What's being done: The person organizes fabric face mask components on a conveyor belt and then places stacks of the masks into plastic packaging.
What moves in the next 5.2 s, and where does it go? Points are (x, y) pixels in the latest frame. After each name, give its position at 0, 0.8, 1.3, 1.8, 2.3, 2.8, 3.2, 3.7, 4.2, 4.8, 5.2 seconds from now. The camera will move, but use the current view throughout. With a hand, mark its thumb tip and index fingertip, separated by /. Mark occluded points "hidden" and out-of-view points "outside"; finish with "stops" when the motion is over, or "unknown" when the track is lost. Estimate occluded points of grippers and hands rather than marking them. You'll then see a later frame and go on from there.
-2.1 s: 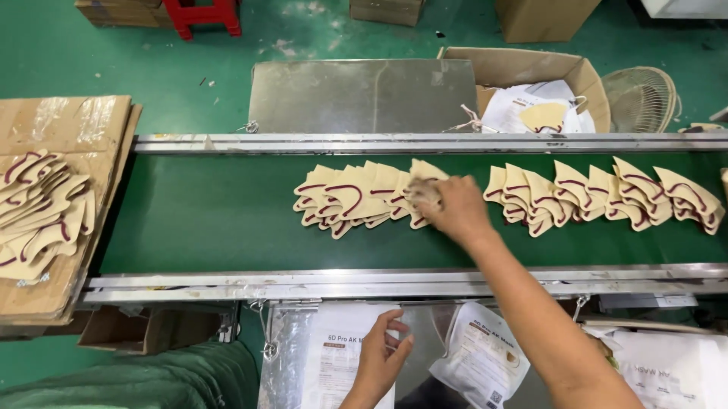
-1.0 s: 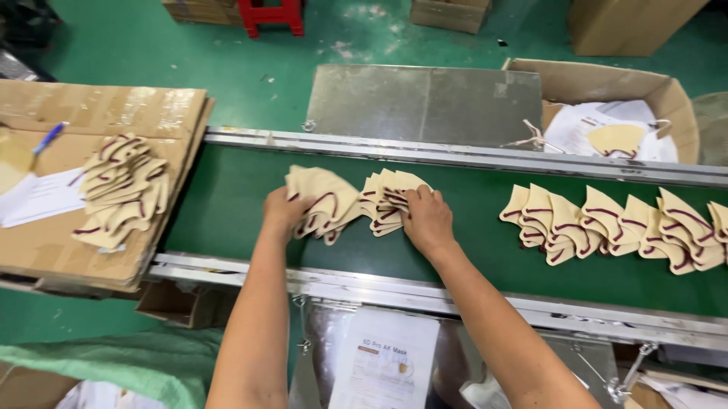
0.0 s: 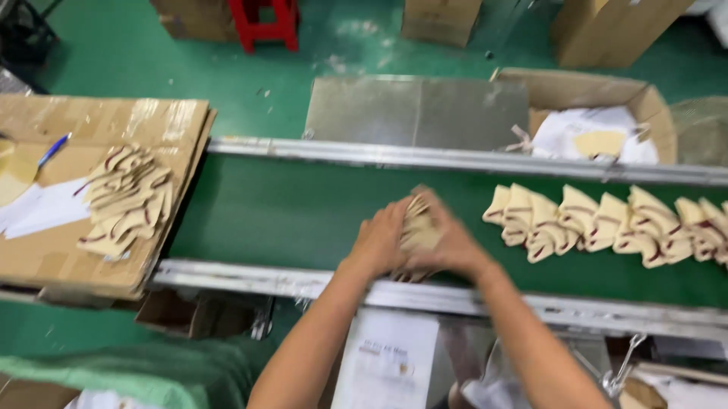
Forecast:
stack of beige face masks: (417, 233) (443, 272) (435, 391) outside outside (465, 376) (452, 364) (480, 347) (469, 354) (465, 386) outside
white printed plastic mask pouch: (387, 364) (387, 364) (387, 364) (387, 364) (387, 364) (374, 388) outside outside outside outside outside
left hand: (415, 256)/(409, 198) (397, 255)/(379, 203) (352, 302)/(355, 278) outside/(440, 389) outside (366, 353)/(365, 338) (430, 407)/(437, 389) (447, 402)/(439, 387) outside outside/(437, 382) outside/(461, 404)
right hand: (410, 265)/(418, 191) (462, 233)/(444, 229) (451, 342)/(428, 334) outside/(444, 389) outside (478, 382)/(471, 349) (450, 379)/(446, 352) (479, 362)/(485, 327) (469, 369)/(464, 336) outside/(477, 401) outside

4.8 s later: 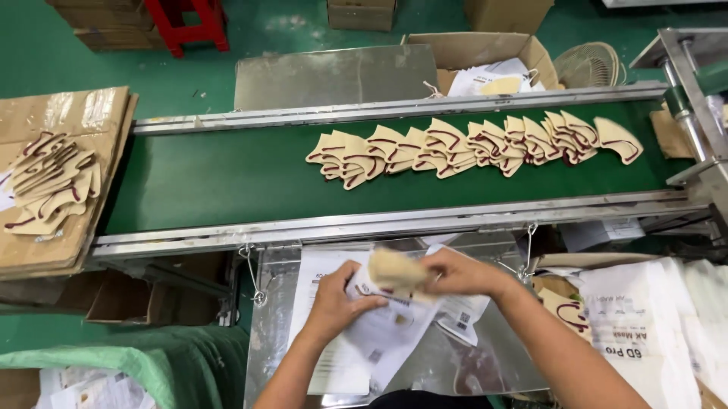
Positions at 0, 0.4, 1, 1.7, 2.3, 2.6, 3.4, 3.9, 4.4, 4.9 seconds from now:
stack of beige face masks: (397, 274) (415, 304) hidden hidden hidden hidden hidden hidden hidden hidden
stack of beige face masks: (392, 152) (392, 152) (392, 152) (392, 152) (346, 91) (331, 112) (325, 105) (306, 119) (312, 86) (333, 100)
white printed plastic mask pouch: (389, 322) (405, 334) (398, 311) (431, 284) stops
left hand: (390, 303)/(370, 271) (416, 308)/(396, 290) (385, 283)/(383, 283) (409, 257)/(384, 240) (343, 228)/(344, 222) (271, 141)/(251, 141) (322, 158)/(305, 149) (318, 155)/(312, 153) (374, 182)/(355, 130) (374, 192)/(360, 139)
right hand: (425, 292)/(409, 285) (430, 315)/(420, 310) (385, 288)/(385, 282) (486, 157)/(495, 136) (418, 156)/(420, 143) (412, 162)/(410, 146) (401, 156)/(399, 141) (365, 147)/(371, 132) (365, 183)/(372, 120) (374, 185)/(372, 131)

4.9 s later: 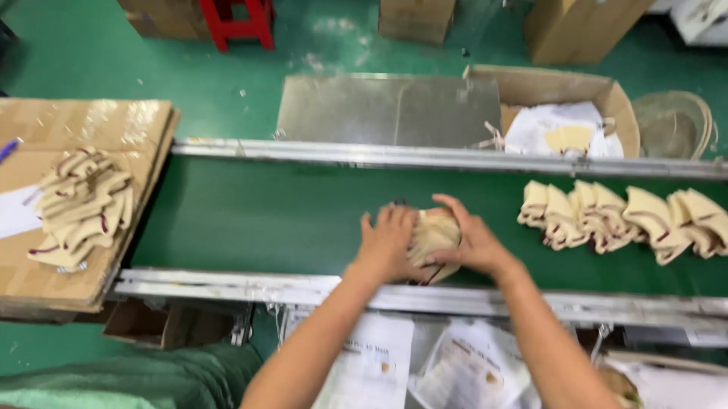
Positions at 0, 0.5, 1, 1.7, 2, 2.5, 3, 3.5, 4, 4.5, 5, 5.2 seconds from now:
stack of beige face masks: (432, 242) (397, 231) (399, 252) (404, 258) (413, 245) (441, 270) (400, 349) (543, 390) (449, 358) (435, 343) (440, 376) (442, 385)
white printed plastic mask pouch: (370, 367) (370, 367) (370, 367) (370, 367) (370, 367) (366, 379) (376, 394) outside outside outside outside outside
left hand: (423, 270)/(416, 212) (392, 259)/(386, 199) (391, 258)/(369, 215) (402, 267)/(391, 213) (413, 270)/(412, 214) (374, 330)/(365, 329) (376, 389)/(380, 374) outside/(476, 406) outside outside outside/(391, 374) outside/(413, 388)
right hand: (427, 268)/(431, 205) (370, 255)/(392, 195) (405, 233)/(404, 219) (394, 247)/(399, 221) (397, 269)/(414, 211) (449, 269)/(451, 243) (392, 366)/(391, 320) (541, 404)/(550, 362) (439, 375)/(427, 340) (447, 377)/(441, 346) outside/(429, 383) outside/(443, 405)

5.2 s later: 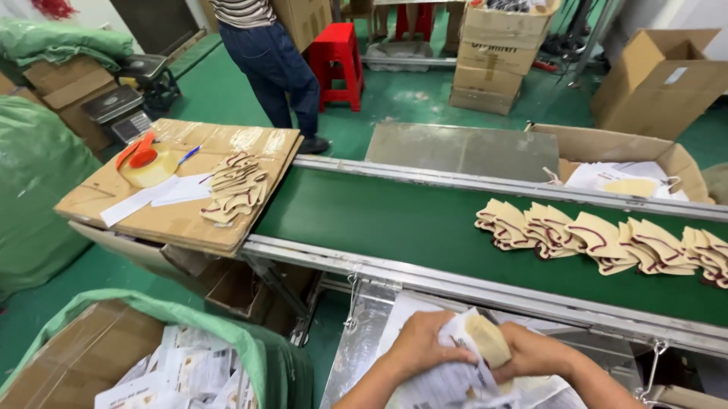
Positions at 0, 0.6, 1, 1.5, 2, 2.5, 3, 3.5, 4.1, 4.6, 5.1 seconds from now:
stack of beige face masks: (582, 236) (582, 236) (582, 236) (582, 236) (582, 236) (546, 161) (503, 156) (476, 149) (478, 137) (508, 136) (508, 135)
white printed plastic mask pouch: (449, 364) (487, 367) (444, 376) (450, 347) (509, 351) stops
left hand: (472, 360)/(463, 327) (487, 367)/(477, 346) (441, 356)/(438, 353) (439, 310)/(433, 317) (530, 398)/(542, 337) (432, 206)/(411, 201) (442, 217)/(428, 208) (445, 227)/(435, 209) (467, 248)/(457, 215) (423, 216)/(413, 203) (476, 261)/(482, 214)
right hand: (497, 377)/(486, 361) (491, 373)/(480, 364) (456, 359)/(458, 343) (537, 396)/(536, 400) (592, 303)/(617, 281) (576, 227)/(576, 226) (484, 224)/(495, 203) (454, 252)/(467, 212) (460, 242)/(462, 209) (509, 209)/(503, 202) (479, 249)/(488, 216)

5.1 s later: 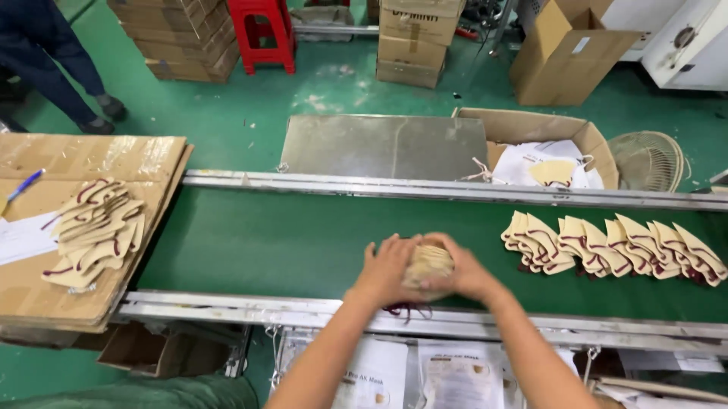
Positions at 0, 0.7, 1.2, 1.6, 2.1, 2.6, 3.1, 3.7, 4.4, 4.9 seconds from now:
stack of beige face masks: (427, 270) (433, 292) (450, 364) (427, 376) (462, 395) (438, 392) outside outside hidden hidden
white printed plastic mask pouch: (366, 381) outside (390, 395) outside outside outside outside outside outside outside
left hand: (420, 292)/(420, 236) (353, 349)/(351, 344) (387, 401)/(393, 389) outside/(403, 402) (413, 408)/(421, 395) (420, 399)/(425, 391) outside/(411, 372) outside/(423, 386) outside/(392, 408) outside
right hand: (421, 280)/(427, 236) (443, 284)/(439, 264) (449, 352)/(449, 321) (426, 376)/(421, 344) (464, 362)/(447, 321) (454, 393)/(418, 335) outside/(443, 382) outside/(458, 404) outside outside

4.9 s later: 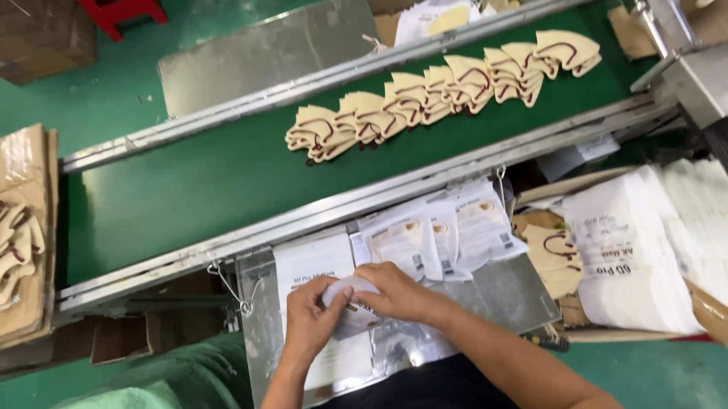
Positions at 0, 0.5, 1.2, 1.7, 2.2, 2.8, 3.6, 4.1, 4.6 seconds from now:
stack of beige face masks: (381, 111) (381, 111) (381, 111) (313, 120) (292, 111) (266, 113) (290, 108) (292, 129) (284, 120)
white printed plastic mask pouch: (350, 307) (358, 313) (428, 230) (404, 200) stops
left hand: (348, 292)/(345, 290) (358, 285)/(355, 286) (403, 226)/(389, 215) (400, 243)/(374, 219) (323, 211)/(322, 204) (284, 138)/(274, 146) (341, 164)/(323, 129) (325, 164)/(312, 126) (217, 152)/(199, 140)
right hand: (354, 302)/(359, 290) (364, 295)/(367, 278) (457, 205)/(468, 203) (401, 122)/(401, 109) (369, 120)/(367, 107) (313, 127)/(316, 109) (323, 154)/(323, 110) (322, 146)/(321, 130) (318, 125)/(316, 119)

